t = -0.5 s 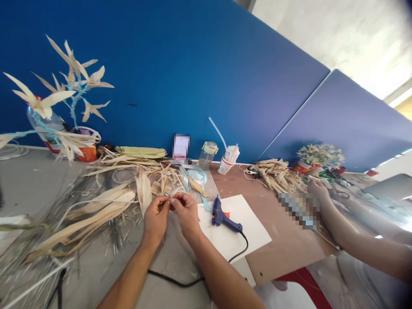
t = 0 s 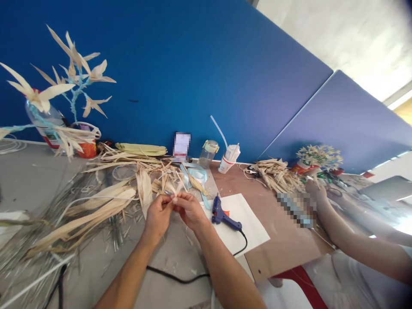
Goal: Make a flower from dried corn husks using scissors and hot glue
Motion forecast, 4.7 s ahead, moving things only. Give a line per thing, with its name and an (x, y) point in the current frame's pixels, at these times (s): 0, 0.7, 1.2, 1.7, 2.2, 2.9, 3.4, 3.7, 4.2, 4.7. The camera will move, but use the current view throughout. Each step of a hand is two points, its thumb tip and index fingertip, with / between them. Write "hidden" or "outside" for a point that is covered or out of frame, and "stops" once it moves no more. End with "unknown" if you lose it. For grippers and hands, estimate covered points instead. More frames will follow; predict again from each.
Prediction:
left hand: (178, 198)/(174, 202) (176, 199)/(175, 196) (175, 199)/(176, 198) (173, 199)/(173, 196) (166, 194)/(167, 197) (171, 195)/(170, 196) (172, 195)/(171, 197) (173, 195)/(172, 197) (176, 197)/(176, 194) (175, 198)/(173, 194)
right hand: (172, 201)/(175, 200) (174, 196)/(174, 199) (175, 196)/(176, 200) (177, 194)/(178, 199) (178, 193)/(182, 198) (176, 196)/(181, 200) stops

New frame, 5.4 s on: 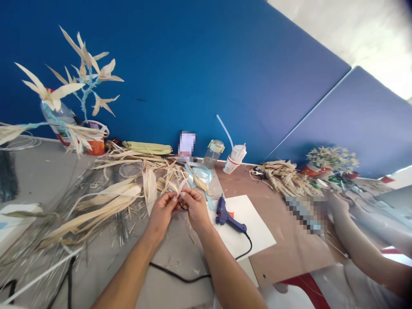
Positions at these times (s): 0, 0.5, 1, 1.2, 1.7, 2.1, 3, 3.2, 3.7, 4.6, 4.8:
small corn husk flower: (178, 189) (177, 190) (171, 187) (170, 187) (163, 182) (159, 180) (138, 177) (134, 175) (135, 175) (166, 185) (169, 185)
left hand: (181, 197)/(180, 197) (180, 196)/(181, 198) (175, 193)/(175, 194) (174, 192)/(174, 193) (167, 190)/(166, 190) (161, 188)/(158, 187) (146, 183)/(141, 184) (143, 183)/(136, 183) (145, 183)/(139, 184) (173, 193)/(171, 192) (175, 193)/(173, 192)
right hand: (181, 193)/(180, 191) (180, 194)/(182, 194) (185, 190)/(189, 196) (186, 190)/(188, 196) (194, 185)/(196, 195) (191, 178)/(196, 183) (170, 179)/(163, 176) (167, 169)/(165, 174) (165, 201)/(159, 200) (183, 191)/(184, 192) (183, 191)/(183, 192)

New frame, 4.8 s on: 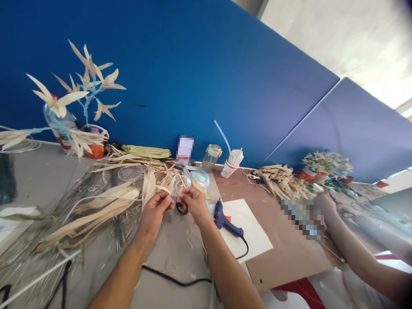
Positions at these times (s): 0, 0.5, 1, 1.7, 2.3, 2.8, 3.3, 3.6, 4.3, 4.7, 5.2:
small corn husk flower: (167, 188) (150, 181) (107, 177) (122, 178) (146, 180) (149, 182) (150, 184) (155, 186) (160, 188) stops
broad dried corn husk: (149, 185) (149, 185) (148, 194) (178, 161) (159, 168) stops
small corn husk petal: hidden hidden hidden hidden hidden hidden hidden (186, 202) (192, 184) (178, 189) (184, 189)
left hand: (172, 196)/(170, 195) (155, 188)/(153, 189) (120, 184)/(115, 185) (133, 185)/(128, 186) (151, 188)/(152, 188) (156, 189)/(153, 189) (158, 189)/(155, 190) (164, 192)/(161, 193) (166, 195)/(163, 195) (164, 195)/(162, 194) (165, 193)/(162, 192)
right hand: (180, 194)/(180, 195) (189, 191)/(187, 184) (151, 206)/(162, 194) (183, 183)/(189, 167) (190, 169)/(187, 162) (187, 193)/(189, 199) (172, 188)/(165, 182) (190, 212)/(184, 203) (196, 189)/(202, 181) (177, 192)/(185, 183) (186, 190)/(192, 184)

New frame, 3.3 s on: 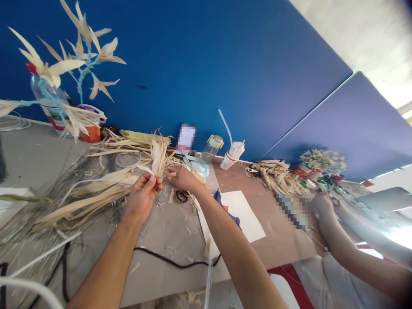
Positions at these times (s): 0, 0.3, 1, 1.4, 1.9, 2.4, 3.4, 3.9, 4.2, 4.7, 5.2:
small corn husk flower: (151, 171) (155, 174) (160, 176) (159, 175) (159, 175) (168, 179) (171, 178) (173, 178) (170, 177) (173, 181) (174, 183)
small corn husk petal: hidden (186, 191) (193, 173) (178, 178) (185, 178) (183, 180) (182, 184) (180, 184) (179, 182) (183, 179) (182, 180)
left hand: (158, 177)/(155, 178) (165, 180)/(161, 181) (167, 183)/(163, 183) (165, 183)/(162, 182) (166, 181)/(163, 180) (173, 186)/(171, 185) (176, 186)/(171, 186) (178, 186)/(173, 186) (173, 185)/(170, 185) (179, 188)/(175, 187) (180, 191)/(176, 189)
right hand: (171, 177)/(165, 171) (190, 201)/(184, 192) (198, 178)/(203, 171) (178, 181)/(186, 173) (186, 179)/(193, 174) (185, 184)/(190, 178) (191, 179)/(196, 174) (182, 183)/(189, 174) (184, 183)/(190, 172) (183, 183)/(190, 169) (184, 183)/(190, 168)

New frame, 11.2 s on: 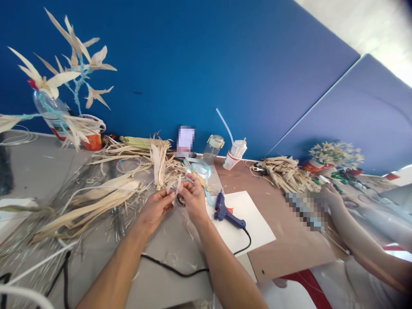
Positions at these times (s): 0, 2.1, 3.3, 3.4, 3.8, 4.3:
right hand: (179, 188)/(186, 176) (178, 195)/(181, 172) (175, 196)/(180, 186) (176, 197)/(180, 187) (175, 195)/(178, 183) (176, 198)/(178, 189)

